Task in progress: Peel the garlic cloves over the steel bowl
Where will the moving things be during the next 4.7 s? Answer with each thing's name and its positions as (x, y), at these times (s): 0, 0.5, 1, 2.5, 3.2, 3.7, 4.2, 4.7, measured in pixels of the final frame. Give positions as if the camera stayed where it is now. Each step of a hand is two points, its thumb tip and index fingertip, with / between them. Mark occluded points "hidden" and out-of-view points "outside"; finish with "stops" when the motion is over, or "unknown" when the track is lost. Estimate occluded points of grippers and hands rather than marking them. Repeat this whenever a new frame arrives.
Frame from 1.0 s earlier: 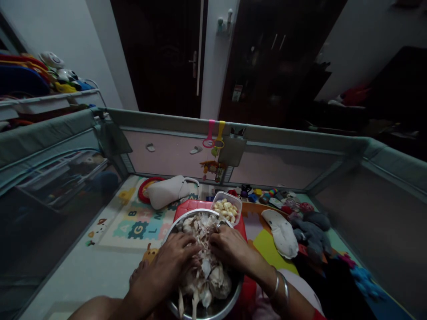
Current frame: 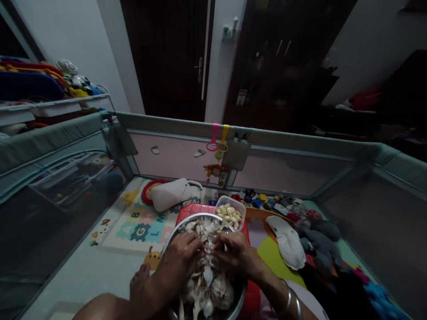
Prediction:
left hand: (198, 249)/(201, 254) (201, 246)/(208, 245) (203, 248)/(208, 244) (206, 244)/(210, 250) (205, 244)/(212, 250) (205, 245)/(206, 248) (207, 243)/(212, 247) (206, 247)/(213, 246)
right hand: (216, 251)/(215, 251) (213, 246)/(214, 256) (210, 249)/(215, 255) (215, 243)/(212, 248) (216, 242)/(214, 250) (213, 248)/(206, 238) (213, 248)/(210, 243) (210, 249)/(209, 246)

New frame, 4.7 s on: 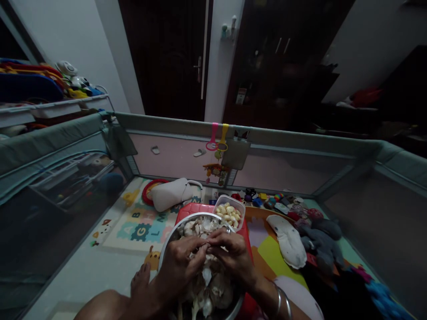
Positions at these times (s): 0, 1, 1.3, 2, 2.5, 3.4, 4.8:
small garlic clove: (207, 244) (216, 234) (211, 239) (205, 240) (208, 238) (209, 241) (216, 233)
left hand: (205, 246)/(211, 245) (199, 242)/(201, 246) (206, 246)/(213, 240) (202, 245)/(208, 249) (203, 240)/(207, 248) (203, 242)/(211, 242) (202, 244)/(203, 249)
right hand: (208, 248)/(208, 245) (221, 233)/(219, 229) (213, 241)/(209, 236) (210, 251)/(204, 240) (212, 245)/(209, 235) (209, 242)/(209, 239) (219, 234)/(218, 228)

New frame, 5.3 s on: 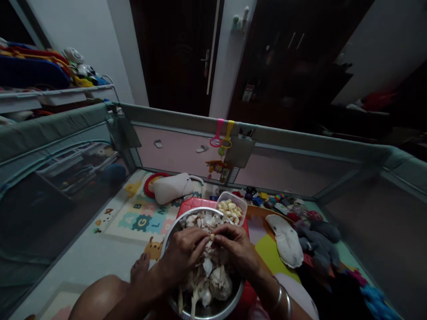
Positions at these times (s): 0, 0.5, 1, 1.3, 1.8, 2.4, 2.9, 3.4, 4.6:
small garlic clove: (211, 236) (214, 238) (211, 234) (212, 235) (221, 225) (216, 231) (211, 242) (221, 223) (225, 226)
left hand: (207, 238)/(213, 238) (209, 238)/(213, 242) (206, 233)/(207, 240) (204, 234)/(207, 240) (207, 233)/(206, 242) (209, 238)/(214, 241) (206, 236)/(212, 243) (214, 240)/(213, 253) (206, 232)/(215, 230)
right hand: (214, 237)/(214, 235) (214, 238)/(215, 236) (212, 241)/(212, 233) (213, 241)/(211, 236) (224, 226)/(221, 221) (217, 233)/(216, 228) (217, 253)/(210, 251) (222, 225)/(223, 226) (226, 227)/(224, 225)

